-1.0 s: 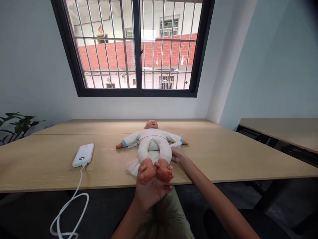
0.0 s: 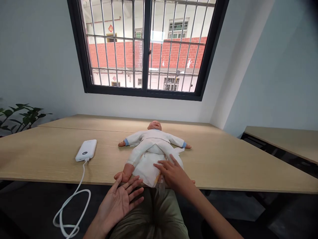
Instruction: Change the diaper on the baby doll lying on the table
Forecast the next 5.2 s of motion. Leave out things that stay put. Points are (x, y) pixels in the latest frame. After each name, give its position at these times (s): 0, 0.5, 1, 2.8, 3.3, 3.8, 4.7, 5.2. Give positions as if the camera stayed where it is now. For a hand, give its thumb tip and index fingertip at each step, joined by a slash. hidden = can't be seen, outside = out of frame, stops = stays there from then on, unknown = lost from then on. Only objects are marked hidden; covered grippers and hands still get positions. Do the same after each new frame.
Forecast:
white disposable diaper: (151, 168) (156, 162) (162, 151) (158, 146) (159, 147) (159, 146) (155, 146) (154, 146)
left hand: (127, 176)/(138, 177) (136, 172)/(142, 167) (151, 167)/(147, 169) (154, 139)/(146, 135) (155, 136)/(153, 134) (170, 160)/(176, 150) (164, 141)/(162, 138) (167, 147)/(164, 140)
right hand: (167, 173)/(155, 164) (174, 169)/(164, 163) (174, 151)/(173, 146) (164, 138)/(168, 141) unknown

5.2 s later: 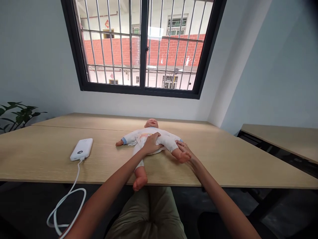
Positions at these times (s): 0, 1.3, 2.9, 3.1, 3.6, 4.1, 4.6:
white disposable diaper: (151, 144) (153, 143) (156, 146) (157, 147) (154, 145) (153, 146) (151, 146)
left hand: (164, 145)/(161, 139) (166, 156)/(171, 144) (164, 135)/(165, 136) (158, 129)/(161, 128) (162, 151)/(162, 144) (135, 139)/(136, 140) (132, 144)/(132, 144)
right hand: (173, 140)/(173, 142) (163, 132)/(163, 130) (166, 134)/(167, 131) (163, 134)/(165, 132) (156, 137)/(157, 133) (162, 128)/(161, 129) (158, 132)/(157, 134)

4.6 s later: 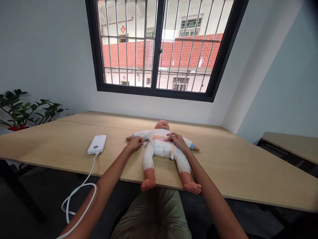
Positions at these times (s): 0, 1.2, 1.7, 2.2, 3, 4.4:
left hand: (142, 144)/(142, 144) (146, 141)/(143, 132) (143, 139)/(141, 131) (143, 138)/(143, 129) (144, 138)/(144, 131) (141, 137)/(138, 133)
right hand: (169, 134)/(167, 136) (146, 140)/(143, 138) (145, 139)/(145, 139) (151, 135)/(149, 137) (146, 138)/(145, 139) (151, 135)/(152, 138)

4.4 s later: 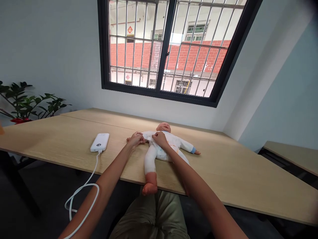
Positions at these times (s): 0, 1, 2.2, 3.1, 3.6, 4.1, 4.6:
white disposable diaper: (161, 151) (162, 152) (164, 152) (165, 151) (166, 151) stops
left hand: (144, 137)/(142, 134) (146, 136)/(142, 133) (157, 141)/(155, 135) (154, 142)/(156, 139) (152, 142)/(157, 138) (159, 142)/(164, 142) (148, 142)/(150, 146)
right hand: (154, 137)/(155, 140) (150, 143)/(149, 144) (154, 135)/(154, 133) (159, 138)/(158, 134) (164, 142)/(167, 137) (188, 138)/(190, 139) (183, 144)/(187, 148)

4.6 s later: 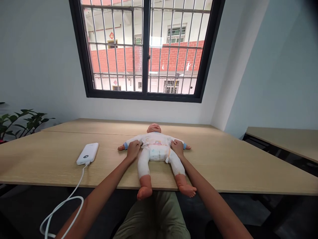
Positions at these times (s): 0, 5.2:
baby doll in white outfit: (156, 143) (185, 183)
white disposable diaper: (158, 151) (173, 226)
left hand: (139, 145)/(141, 148) outside
right hand: (173, 142)/(176, 145) (213, 186)/(213, 176)

